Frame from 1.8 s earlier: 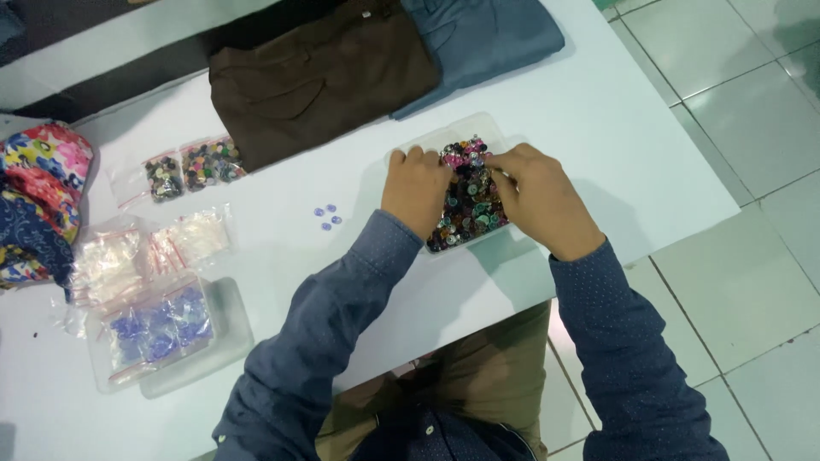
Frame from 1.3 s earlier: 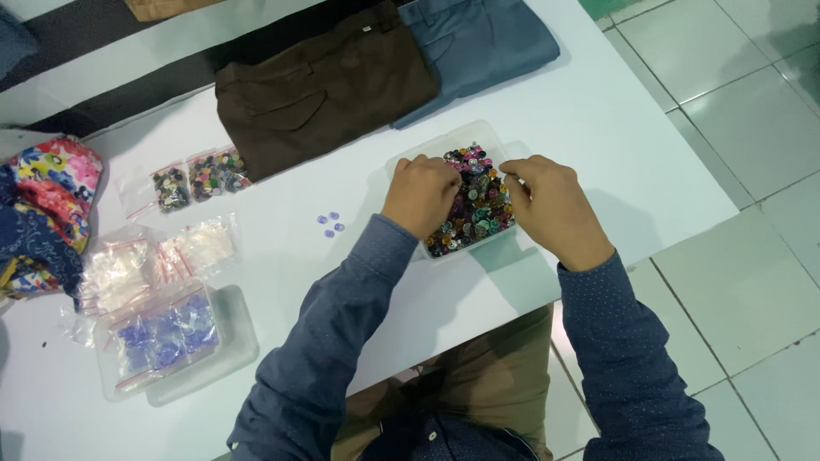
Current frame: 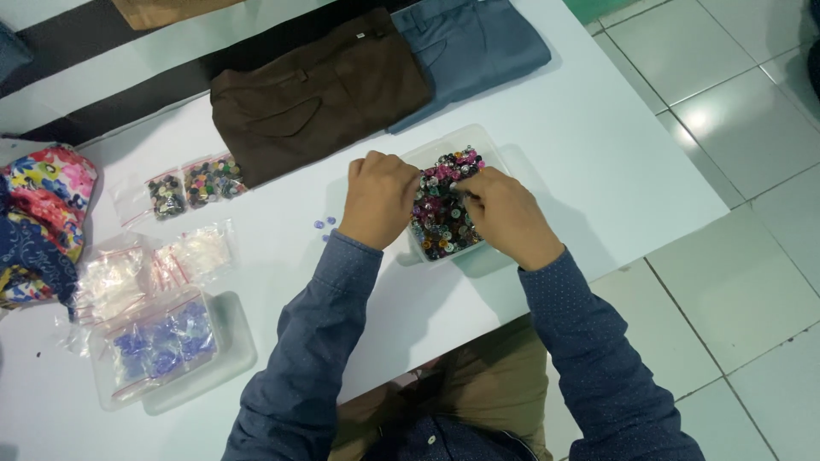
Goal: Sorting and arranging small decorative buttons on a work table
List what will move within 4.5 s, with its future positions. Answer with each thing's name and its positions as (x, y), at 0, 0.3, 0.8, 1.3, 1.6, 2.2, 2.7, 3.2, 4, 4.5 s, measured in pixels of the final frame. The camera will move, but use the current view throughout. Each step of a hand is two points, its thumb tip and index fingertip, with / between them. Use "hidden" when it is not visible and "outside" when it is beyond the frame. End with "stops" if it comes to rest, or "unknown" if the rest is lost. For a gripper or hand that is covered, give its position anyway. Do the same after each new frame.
left hand: (415, 182)/(414, 181) (398, 189)/(403, 189) (405, 188)/(413, 188) (420, 181)/(420, 187) (430, 186)/(429, 183) (411, 186)/(408, 181) (413, 197)/(411, 189) (320, 258)/(314, 252) (329, 255)/(323, 251) (321, 261)/(316, 265)
right hand: (471, 199)/(458, 188) (434, 213)/(421, 202) (467, 182)/(456, 172) (463, 198)/(455, 182) (467, 191)/(456, 177) (450, 190)/(439, 183) (428, 193)/(419, 185) (329, 250)/(318, 241) (338, 254)/(332, 243) (348, 258)/(343, 244)

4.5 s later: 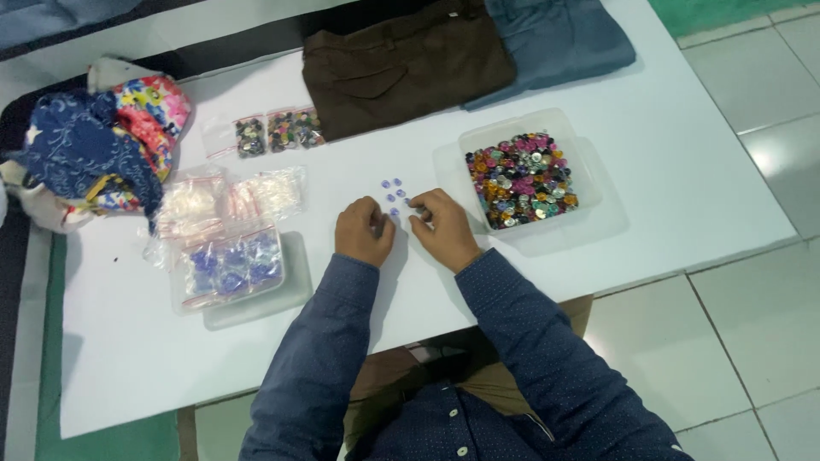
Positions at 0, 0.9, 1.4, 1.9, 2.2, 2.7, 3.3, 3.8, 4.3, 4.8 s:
left hand: (384, 219)/(380, 220) (535, 194)/(546, 165) (497, 172)/(503, 167) (485, 171)/(492, 159) (486, 172)/(490, 167) (478, 167)/(489, 158) (472, 169)/(483, 163) (484, 181)/(493, 178) (496, 201)/(502, 199) (468, 174)/(480, 165)
right hand: (413, 218)/(410, 204) (596, 202)/(593, 186) (586, 183)/(580, 168) (530, 196)/(522, 168) (550, 151)/(541, 138) (540, 168)/(531, 167) (541, 159)/(532, 148) (534, 182)/(522, 177) (537, 181)/(514, 170) (489, 189)/(488, 170)

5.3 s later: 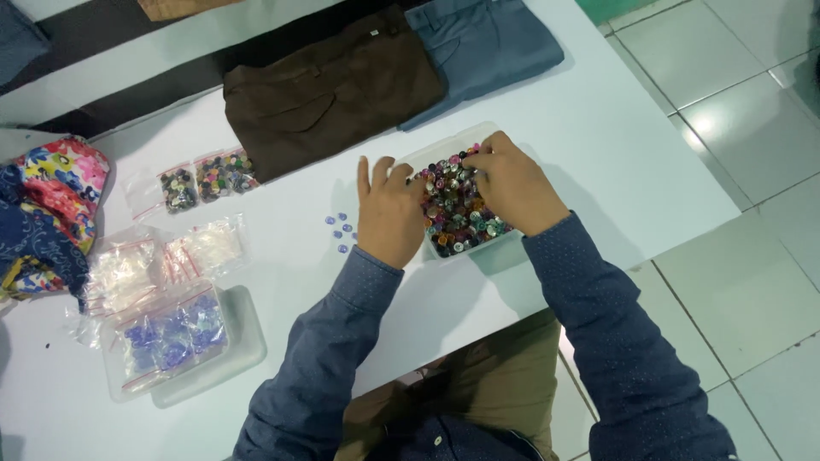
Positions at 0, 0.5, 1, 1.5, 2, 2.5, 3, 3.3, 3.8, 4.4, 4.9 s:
left hand: (414, 195)/(420, 187) (449, 197)/(452, 194) (433, 188)/(435, 185) (443, 197)/(448, 198) (449, 196)/(452, 192) (454, 195)/(457, 199) (441, 190)/(447, 190) (450, 193)/(453, 198) (445, 190)/(452, 189) (447, 186)/(445, 180) (429, 197)/(431, 194)
right hand: (484, 176)/(471, 165) (488, 199)/(482, 199) (481, 189)/(461, 177) (495, 206)/(482, 197) (482, 181)/(472, 174) (488, 171)/(476, 165) (488, 173)/(475, 169) (487, 174)/(475, 170) (482, 182)/(467, 172) (488, 172)/(475, 165) (474, 212)/(462, 197)

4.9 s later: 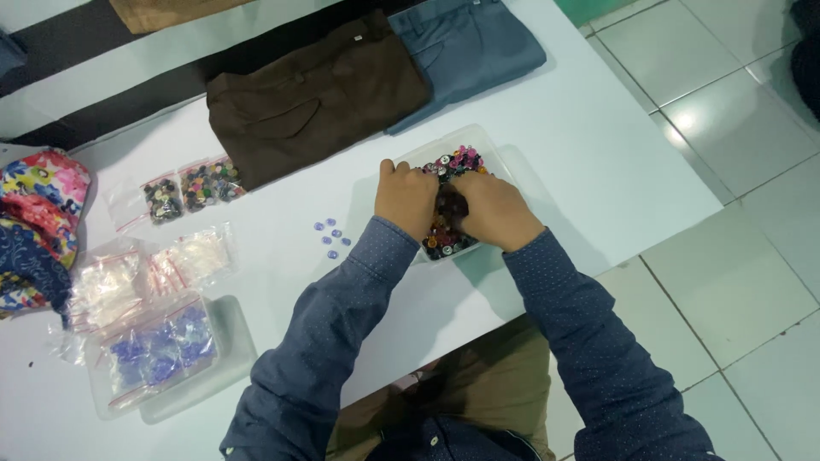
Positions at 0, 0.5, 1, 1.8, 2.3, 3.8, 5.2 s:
left hand: (421, 200)/(423, 196) (414, 186)/(427, 182) (417, 178)/(431, 175) (420, 181)/(432, 176) (453, 184)/(457, 167) (432, 193)/(439, 182) (430, 200)/(438, 195)
right hand: (466, 213)/(453, 199) (467, 197)/(452, 184) (453, 204)/(449, 201) (442, 205)/(441, 202) (463, 174)/(462, 140) (484, 185)/(458, 171) (485, 184)/(468, 175)

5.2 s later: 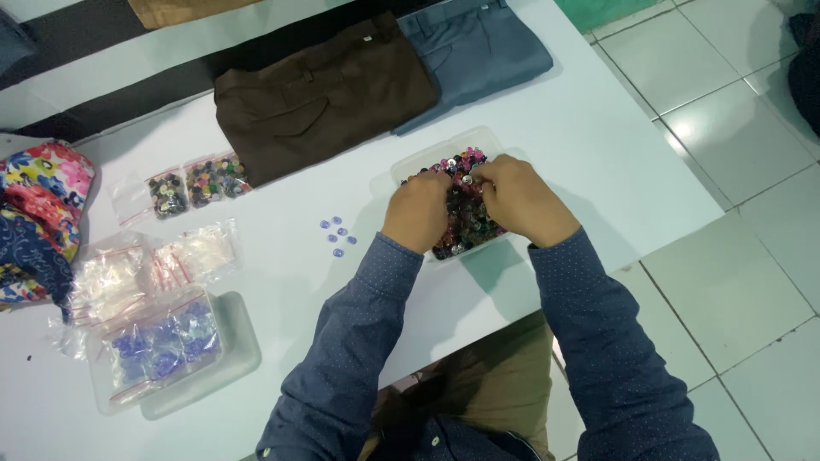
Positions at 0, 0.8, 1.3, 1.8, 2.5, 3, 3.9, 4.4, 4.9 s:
left hand: (435, 199)/(442, 195) (430, 194)/(439, 185) (423, 191)/(431, 188) (427, 202)/(436, 200) (436, 193)/(440, 190) (446, 170)/(451, 164) (428, 191)/(438, 189) (429, 197)/(439, 194) (430, 197)/(439, 195)
right hand: (489, 184)/(473, 176) (479, 197)/(474, 184) (483, 198)/(478, 188) (478, 198)/(468, 193) (477, 204)/(468, 196) (469, 187)/(464, 175) (476, 200)/(466, 190) (480, 188)/(472, 198) (481, 194)/(472, 196)

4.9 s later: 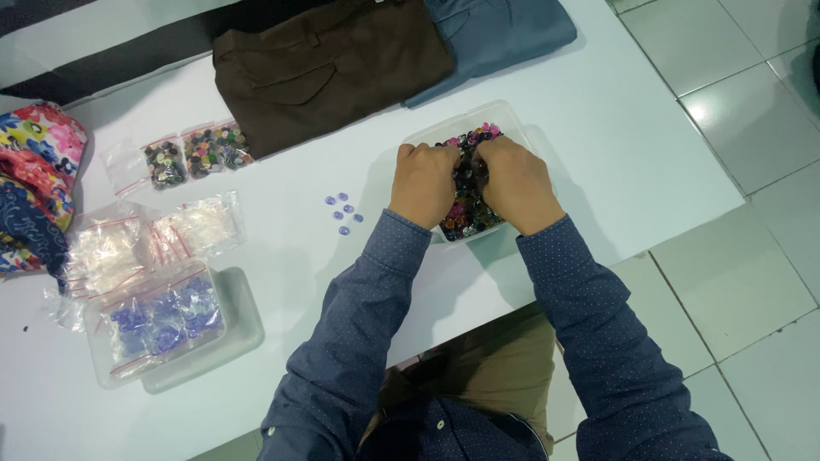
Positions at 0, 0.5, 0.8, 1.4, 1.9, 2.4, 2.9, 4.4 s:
translucent purple button: hidden hidden (450, 153) (453, 168) (343, 246) (344, 243) (341, 244) hidden
translucent purple button: hidden hidden hidden (465, 162) (359, 232) (348, 237) (347, 238) hidden
left hand: (441, 174)/(450, 171) (453, 168)/(462, 154) (448, 164)/(456, 144) (452, 179)/(457, 164) (343, 253)/(341, 244) (347, 249)/(344, 244) (333, 245)/(330, 242) (296, 261)/(222, 243)
right hand: (495, 172)/(486, 173) (489, 168)/(470, 141) (488, 162)/(472, 134) (469, 167)/(465, 148) (366, 233)/(361, 234) (354, 239)/(352, 235) (353, 240)/(350, 234) (211, 230)/(202, 213)

